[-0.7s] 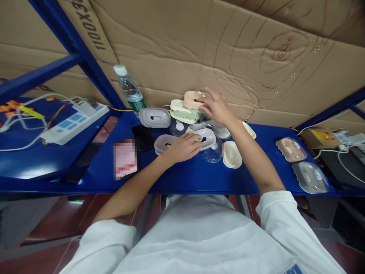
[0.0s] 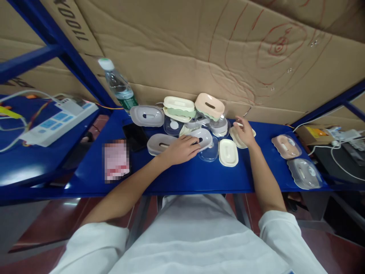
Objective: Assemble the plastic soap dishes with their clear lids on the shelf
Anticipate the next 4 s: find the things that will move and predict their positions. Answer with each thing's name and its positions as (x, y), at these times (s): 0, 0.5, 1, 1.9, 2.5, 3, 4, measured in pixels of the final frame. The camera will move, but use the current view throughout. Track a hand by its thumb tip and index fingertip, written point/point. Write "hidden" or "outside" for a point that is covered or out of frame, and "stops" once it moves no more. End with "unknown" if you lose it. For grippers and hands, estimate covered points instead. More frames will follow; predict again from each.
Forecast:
peach soap dish with clear lid: (286, 146) (292, 149) (260, 135) (256, 144) (257, 136) (237, 123) (241, 125)
grey slotted soap dish: (304, 174) (304, 174) (304, 174) (304, 174) (304, 174) (304, 174) (270, 141)
cream soap dish base: hidden hidden hidden hidden (256, 146) (256, 145) (256, 139)
left hand: (198, 149)/(198, 148) (197, 149)/(199, 149) (197, 148)/(197, 149) (197, 148)/(196, 148) (197, 148)/(196, 148) (196, 148)/(196, 149) (205, 155)/(209, 136)
right hand: (234, 122)/(234, 116) (268, 138)/(284, 132) (259, 132)/(267, 128) (258, 130)/(262, 131) (262, 133)/(262, 133) (244, 123)/(242, 117) (253, 149)/(268, 127)

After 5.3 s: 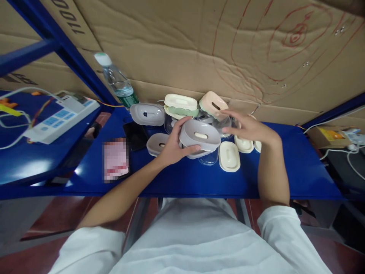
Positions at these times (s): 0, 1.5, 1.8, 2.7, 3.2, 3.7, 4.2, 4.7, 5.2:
grey slotted soap dish: (225, 123) (197, 98) (198, 99) (212, 99) (215, 98) stops
grey slotted soap dish: (200, 135) (195, 132) (206, 146) (206, 146) (206, 146) (206, 146) (206, 146) (207, 174) (200, 175)
grey slotted soap dish: (158, 144) (158, 144) (158, 144) (158, 144) (168, 155) (170, 136) (166, 138) stops
cream soap dish base: (229, 156) (229, 156) (229, 156) (229, 156) (231, 152) (232, 158) (206, 176) (196, 185) (198, 186)
cream soap dish base: (197, 153) (213, 155) (221, 159) hidden hidden (174, 159) stops
left hand: (200, 148)/(190, 117) (208, 138)/(211, 127) (217, 178)/(225, 174) (177, 109)/(179, 102) (172, 161)/(173, 155) (176, 148)/(178, 142) (199, 187)/(201, 178) (199, 190)/(197, 172) (195, 194)/(201, 183)
right hand: (222, 130)/(217, 111) (209, 112)/(206, 110) (211, 111)/(207, 109) (212, 111)/(213, 90) (216, 162)/(209, 149) (229, 181)/(228, 166) (218, 190)/(212, 177) (215, 190)/(207, 181) (208, 194)/(199, 188)

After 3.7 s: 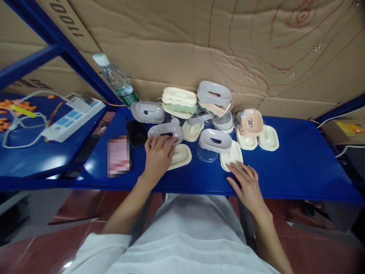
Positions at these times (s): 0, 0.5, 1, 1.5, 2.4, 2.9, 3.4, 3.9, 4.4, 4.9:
grey slotted soap dish: (216, 140) (216, 140) (203, 173) (198, 174) (200, 174) (198, 174) (249, 168) (278, 166) stops
grey slotted soap dish: (165, 134) (160, 136) (160, 136) (160, 136) (160, 136) (160, 136) (160, 136) (160, 136) (167, 147) (192, 161)
cream soap dish base: (231, 156) (204, 174) (192, 183) (194, 184) (198, 187) hidden hidden hidden hidden hidden
cream soap dish base: (180, 156) (180, 156) (180, 156) (180, 156) (180, 156) (180, 156) (169, 155) (181, 167) (188, 163) (194, 172)
clear lid with sticker: (207, 153) (207, 153) (207, 153) (207, 153) (232, 170) (197, 172) (250, 167) (280, 165) stops
left hand: (174, 146)/(177, 140) (197, 185)/(199, 176) (197, 188)/(195, 170) (193, 192)/(199, 181) (190, 188)/(194, 174) (190, 189)/(193, 170) (175, 176)/(179, 169) (171, 172)/(178, 165) (166, 158)/(170, 153) (189, 175)/(194, 166)
right hand: (229, 179)/(227, 164) (216, 189)/(210, 175) (213, 188)/(204, 180) (207, 192)/(197, 186) (236, 183)/(236, 171) (202, 192)/(195, 185) (249, 183)/(250, 170) (224, 180)/(223, 165) (194, 185)/(192, 167) (207, 171)/(203, 158)

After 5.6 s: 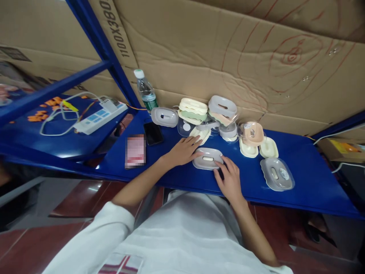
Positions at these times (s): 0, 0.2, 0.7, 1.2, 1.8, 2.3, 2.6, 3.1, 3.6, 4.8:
grey slotted soap dish: (208, 158) (209, 156) (209, 156) (208, 160) (208, 158) (204, 159) (202, 160) (201, 157) (199, 156) (227, 156)
clear lid with sticker: (185, 128) (185, 126) (190, 135) (208, 157) (208, 155) (204, 157) (203, 158) (201, 156) (200, 154) (228, 154)
left hand: (201, 152)/(202, 141) (188, 142)/(189, 135) (182, 139)/(180, 141) (196, 159)/(194, 149) (198, 169)/(199, 158) (197, 170)/(199, 160) (197, 173)/(201, 159) (197, 172)/(202, 158) (196, 170)/(199, 154) (189, 153)/(194, 144)
right hand: (215, 170)/(214, 163) (215, 170)/(215, 161) (214, 171)/(213, 160) (219, 173)/(221, 159) (217, 170)/(212, 158) (217, 174)/(206, 162) (218, 175)/(205, 164) (214, 174)/(205, 162) (214, 173)/(208, 159) (232, 176)/(240, 162)

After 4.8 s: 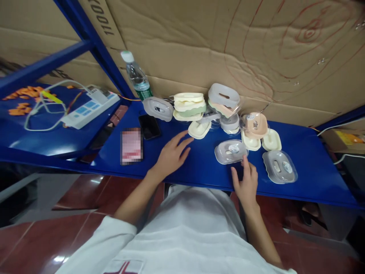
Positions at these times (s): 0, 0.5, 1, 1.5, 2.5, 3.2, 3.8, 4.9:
grey slotted soap dish: (231, 151) (234, 143) stops
green slotted soap dish: (190, 111) (196, 109) (194, 110) (197, 109) (217, 160) (206, 165) (201, 166) (202, 164)
clear lid with sticker: (232, 150) (235, 141) stops
cream soap dish base: (188, 117) (196, 116) (194, 116) (193, 129) (189, 156) (191, 175) (198, 177) hidden
left hand: (188, 147)/(194, 138) (188, 116)/(191, 106) (191, 115)/(187, 106) (189, 117)/(188, 107) (180, 161)/(182, 157) (186, 179)/(188, 162) (191, 178)/(191, 167) (207, 120)/(208, 114)
right hand: (234, 170)/(242, 156) (229, 173)/(226, 163) (228, 172)/(225, 165) (227, 172)/(224, 166) (220, 179)/(224, 169) (214, 182)/(209, 172) (207, 183)/(202, 173) (209, 180)/(205, 167)

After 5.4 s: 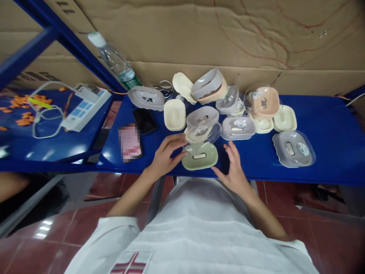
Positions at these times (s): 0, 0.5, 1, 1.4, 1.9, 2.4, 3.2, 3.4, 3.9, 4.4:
green slotted soap dish: (200, 156) (196, 158) (195, 159) (199, 158) (200, 157) (197, 160) (215, 154) (244, 154) (257, 142) (284, 151)
clear lid with sticker: (202, 137) (198, 156) (196, 158) (200, 157) (201, 154) (200, 157) (217, 152) (247, 152) (259, 140) (286, 150)
left hand: (186, 152)/(186, 142) (189, 173)/(189, 154) (192, 177)/(184, 163) (193, 174)/(190, 159) (193, 172)/(195, 157) (193, 176)/(194, 161) (184, 150)/(188, 138) (194, 151)/(198, 140) (186, 150)/(188, 145) (187, 150)/(189, 144)
right hand: (213, 168)/(226, 147) (213, 168)/(207, 156) (211, 170)/(201, 159) (212, 170)/(205, 157) (212, 168)/(211, 151) (211, 169)/(208, 153) (225, 167)/(225, 155) (252, 167)/(255, 155) (262, 154)/(269, 140) (279, 160)/(292, 151)

